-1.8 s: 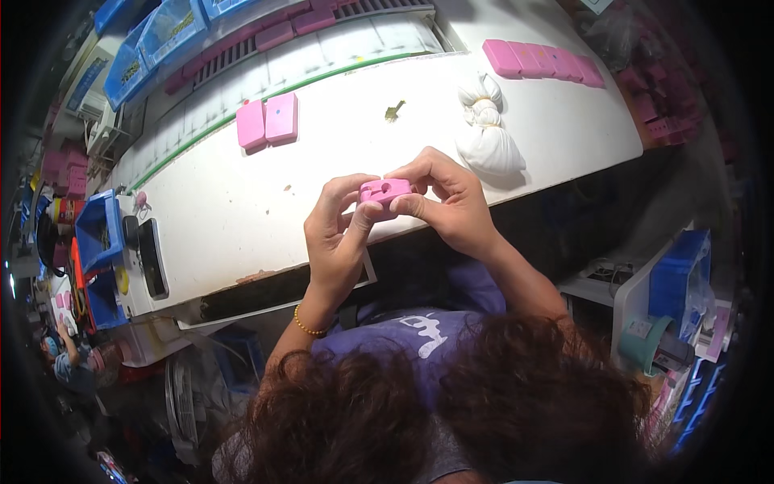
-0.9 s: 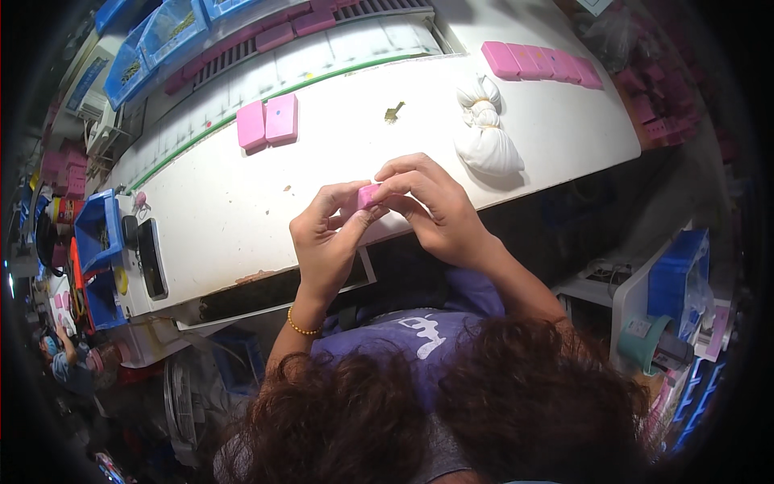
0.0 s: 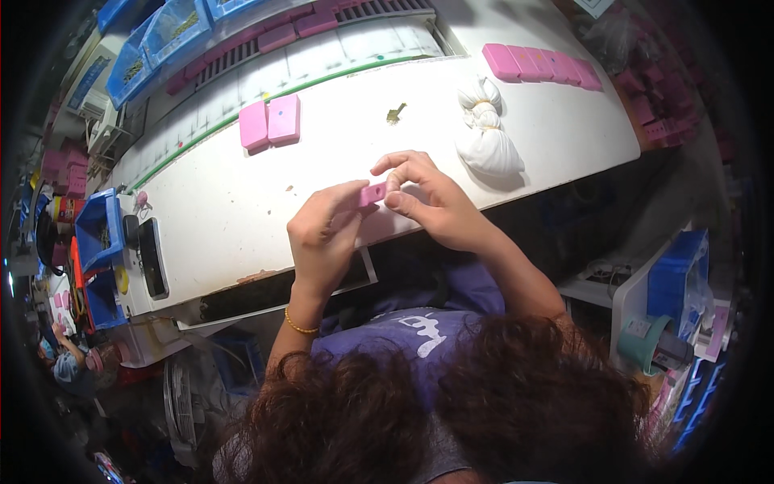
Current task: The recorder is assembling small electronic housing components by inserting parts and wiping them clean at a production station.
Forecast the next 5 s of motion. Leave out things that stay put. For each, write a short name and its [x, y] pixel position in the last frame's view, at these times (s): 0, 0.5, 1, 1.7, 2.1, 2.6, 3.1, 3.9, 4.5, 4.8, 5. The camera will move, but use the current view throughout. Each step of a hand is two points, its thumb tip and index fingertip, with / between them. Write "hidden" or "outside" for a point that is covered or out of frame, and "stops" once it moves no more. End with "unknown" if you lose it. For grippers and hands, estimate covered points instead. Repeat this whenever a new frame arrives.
pink plastic case: [371, 195] [318, 198] [214, 81] [112, 170] stops
small olive-green component with stem: [394, 115] [395, 116] [399, 133] [354, 177] [338, 184] [348, 195] [346, 194] [361, 200] [340, 187] stops
left hand: [363, 208]/[361, 184] [327, 212]/[305, 178] [223, 85]/[208, 81] [368, 196]/[367, 180] [352, 184]/[358, 174] [364, 195]/[366, 184] [362, 196]/[364, 185] [376, 199]/[379, 190] [354, 188]/[361, 178] [349, 184]/[359, 176] [357, 188]/[361, 178]
right hand: [386, 203]/[393, 200] [409, 111]/[403, 96] [416, 140]/[414, 137] [376, 189]/[387, 173] [387, 184]/[377, 163] [384, 195]/[371, 199] [384, 193]/[370, 196] [386, 190]/[383, 205] [361, 285]/[354, 276] [378, 254]/[374, 242] [387, 213]/[382, 196]

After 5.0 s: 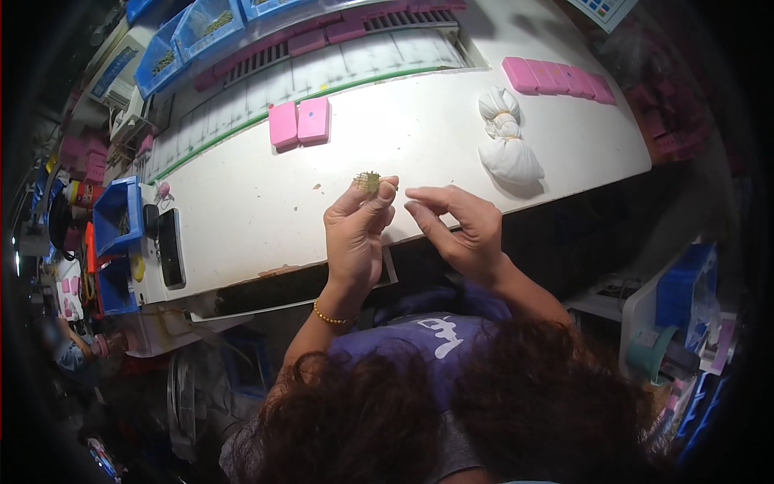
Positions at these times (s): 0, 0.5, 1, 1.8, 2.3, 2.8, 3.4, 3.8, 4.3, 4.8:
pink plastic case with blue dot: [313, 120] [313, 120] [313, 120] [336, 133] [348, 130] [386, 142] [399, 183] stops
small olive-green component with stem: [370, 183] [387, 176] [400, 151] hidden hidden hidden hidden hidden hidden hidden
left hand: [385, 188]/[389, 179] [398, 197]/[402, 183] [314, 135]/[308, 122] [366, 153]/[326, 105] [357, 146]/[336, 103] [389, 162]/[362, 118] [414, 200]/[395, 166] stops
right hand: [412, 213]/[409, 196] [418, 187]/[417, 167] [436, 162]/[434, 146] outside outside [413, 153]/[401, 134] [407, 207]/[407, 165] [412, 202]/[405, 159] [393, 161]/[384, 144] [413, 170]/[390, 144]

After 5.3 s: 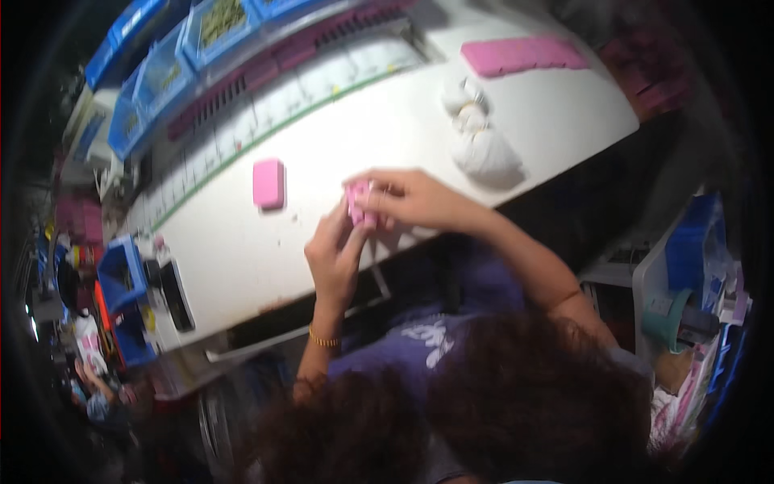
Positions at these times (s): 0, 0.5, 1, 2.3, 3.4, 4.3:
pink plastic case with blue dot: [364, 204] [357, 209] [361, 201] [400, 193] [380, 196] [375, 219]
left hand: [366, 225]/[347, 194] [351, 224]/[352, 216] [348, 214]/[349, 213] [398, 209]/[391, 202] [377, 220]/[365, 177] [399, 207]/[408, 213]
right hand: [361, 204]/[347, 190] [368, 219]/[350, 201] [372, 213]/[357, 208] [406, 195]/[388, 180] [408, 175]/[391, 153] [383, 169]/[381, 185]

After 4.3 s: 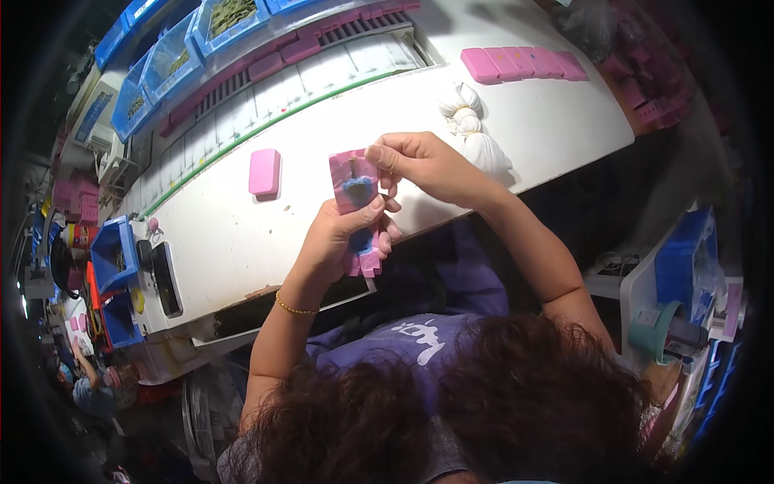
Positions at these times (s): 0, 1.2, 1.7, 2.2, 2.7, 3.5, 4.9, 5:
pink plastic case with blue dot: [358, 212] [369, 188] [382, 180] [374, 184] [370, 179] [371, 185] [391, 157] [394, 156]
small olive-green component with stem: [357, 189] [367, 187] [377, 184] [377, 144] [394, 134] stops
white tied cloth pouch: [472, 131] [472, 131] [472, 131] [472, 131] [472, 131] [453, 110] [484, 138] [484, 138]
left hand: [385, 199]/[395, 207] [380, 204]/[375, 185] [386, 203]/[385, 182] [385, 201]/[379, 186] [325, 171]/[321, 160] [316, 158]/[357, 156] [339, 167]/[383, 165] [367, 178]/[383, 168]
right hand: [368, 156]/[367, 175] [370, 157]/[367, 159] [374, 161]/[378, 170] [386, 124]/[385, 139] [349, 244]/[359, 255] [462, 140]/[448, 99] [400, 195]/[391, 147] [400, 184]/[390, 156]

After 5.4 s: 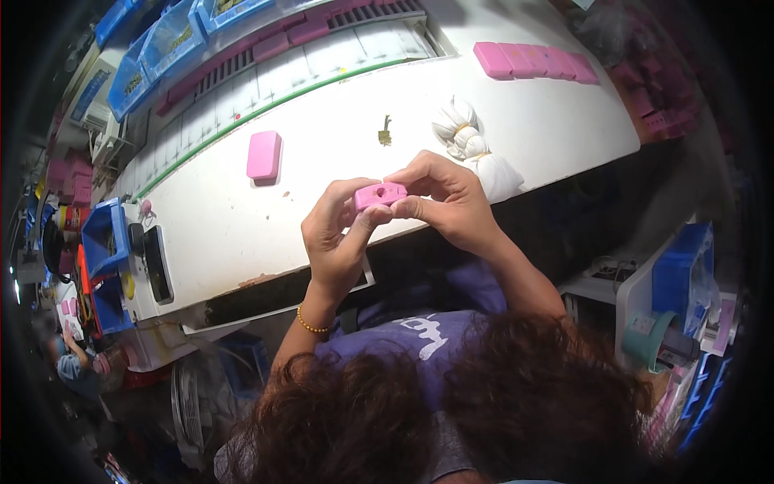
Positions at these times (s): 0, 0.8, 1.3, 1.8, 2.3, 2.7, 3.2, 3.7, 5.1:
pink plastic case with blue dot: [381, 197] [239, 110] [195, 107] stops
small olive-green component with stem: [385, 134] [381, 127] [363, 130] [332, 152] [334, 161] [346, 162] [354, 166] [350, 158] [336, 154]
left hand: [380, 203]/[373, 182] [262, 117]/[237, 103] [299, 132]/[289, 115] [351, 153]/[355, 143] [350, 160]/[356, 153] [362, 164]/[368, 161] [370, 173]/[368, 159] [366, 168]/[364, 173] [343, 163]/[344, 160]
right hand: [395, 206]/[388, 185] [400, 126]/[404, 121] [390, 137]/[394, 129] [374, 161]/[379, 150] [373, 170]/[361, 167] [381, 169]/[370, 178] [377, 179]/[380, 186] [373, 188]/[387, 183] [373, 189]/[366, 166]

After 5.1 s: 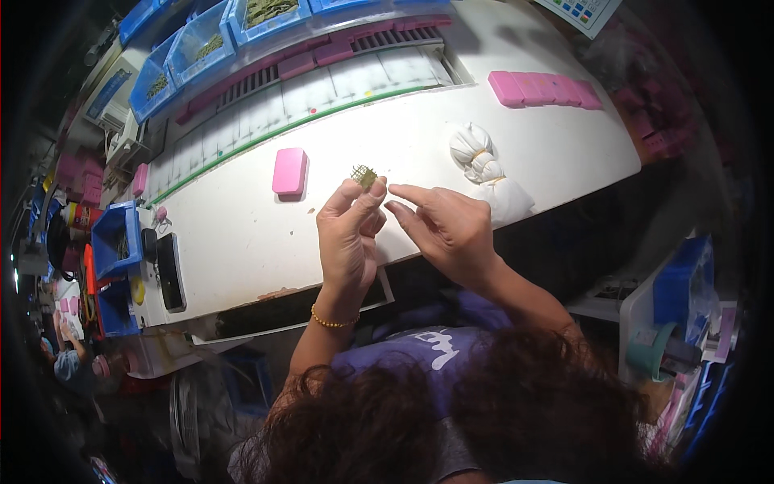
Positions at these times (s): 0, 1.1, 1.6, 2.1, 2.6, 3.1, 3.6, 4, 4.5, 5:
pink plastic case: [289, 172] [321, 164] [319, 177] [328, 163] [515, 118] [586, 99] [506, 97] [377, 110] [431, 178] [328, 214]
small olive-green component with stem: [364, 177] [327, 37] hidden hidden hidden hidden hidden hidden hidden hidden
row of pink plastic cases: [545, 90] [545, 90] [545, 90] [545, 90] [545, 90] [539, 94] [420, 107] [289, 147] stops
left hand: [372, 186]/[373, 183] [332, 178]/[322, 152] [344, 186]/[317, 149] [341, 164]/[331, 142] [466, 142]/[453, 125] [504, 127]/[504, 90] [377, 146]/[352, 135] [270, 179]/[224, 165] [335, 232]/[322, 209] [333, 229]/[322, 214]
right hand: [399, 211]/[395, 190] [352, 39]/[357, 36] outside [383, 171]/[376, 152] [503, 117]/[502, 109] [576, 76]/[576, 88] [484, 86]/[502, 95] [347, 101]/[376, 103] [416, 160]/[431, 162] [397, 203]/[412, 163]

